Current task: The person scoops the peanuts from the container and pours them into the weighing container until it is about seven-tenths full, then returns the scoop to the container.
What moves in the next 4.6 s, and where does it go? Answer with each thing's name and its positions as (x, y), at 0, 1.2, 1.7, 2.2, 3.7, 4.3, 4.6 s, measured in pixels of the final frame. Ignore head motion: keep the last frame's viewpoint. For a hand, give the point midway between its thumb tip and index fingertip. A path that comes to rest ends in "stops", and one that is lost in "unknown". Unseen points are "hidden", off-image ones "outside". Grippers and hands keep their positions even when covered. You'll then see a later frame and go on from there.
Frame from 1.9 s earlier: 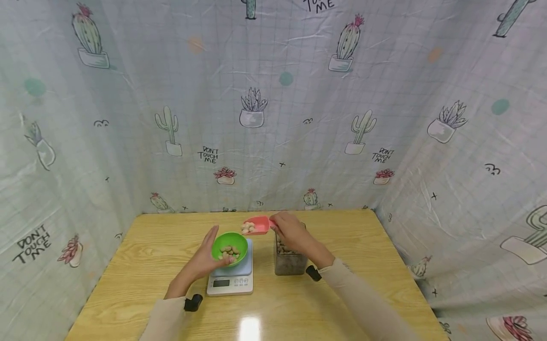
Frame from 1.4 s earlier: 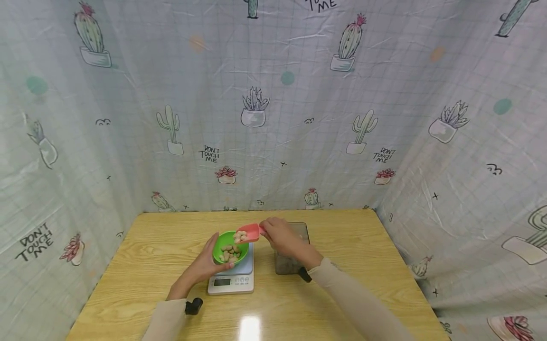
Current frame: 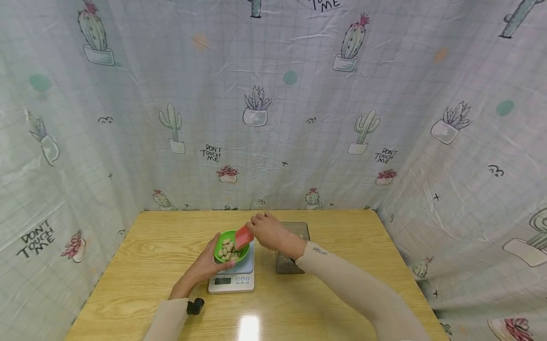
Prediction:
pink plastic scoop: (244, 237) (271, 219) (290, 219) (298, 225) (296, 244) (292, 243) (291, 242)
right hand: (250, 230) (282, 220) (301, 221) (309, 225) (301, 239) (294, 243) (294, 241)

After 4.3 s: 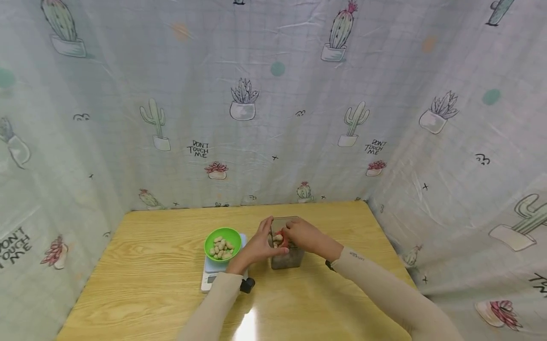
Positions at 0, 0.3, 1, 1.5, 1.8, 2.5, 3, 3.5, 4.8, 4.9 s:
pink plastic scoop: (284, 239) (283, 237) (286, 233) (289, 231) (292, 231) (296, 224) (298, 214) (291, 210) (251, 227) (249, 229)
right hand: (286, 239) (286, 236) (293, 232) (298, 231) (301, 231) (307, 225) (307, 216) (301, 212) (262, 226) (259, 228)

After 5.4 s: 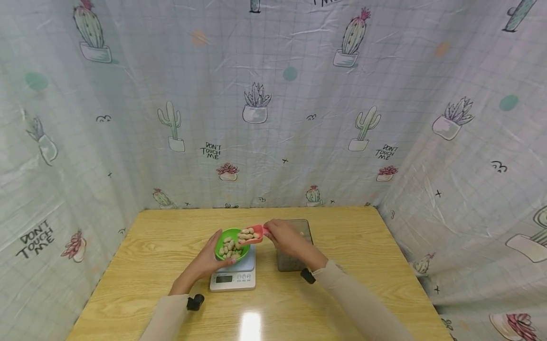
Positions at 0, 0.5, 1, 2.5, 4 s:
pink plastic scoop: (252, 234) (250, 235) (247, 236) (248, 229) (305, 223)
right hand: (262, 233) (258, 233) (255, 232) (258, 226) (315, 223)

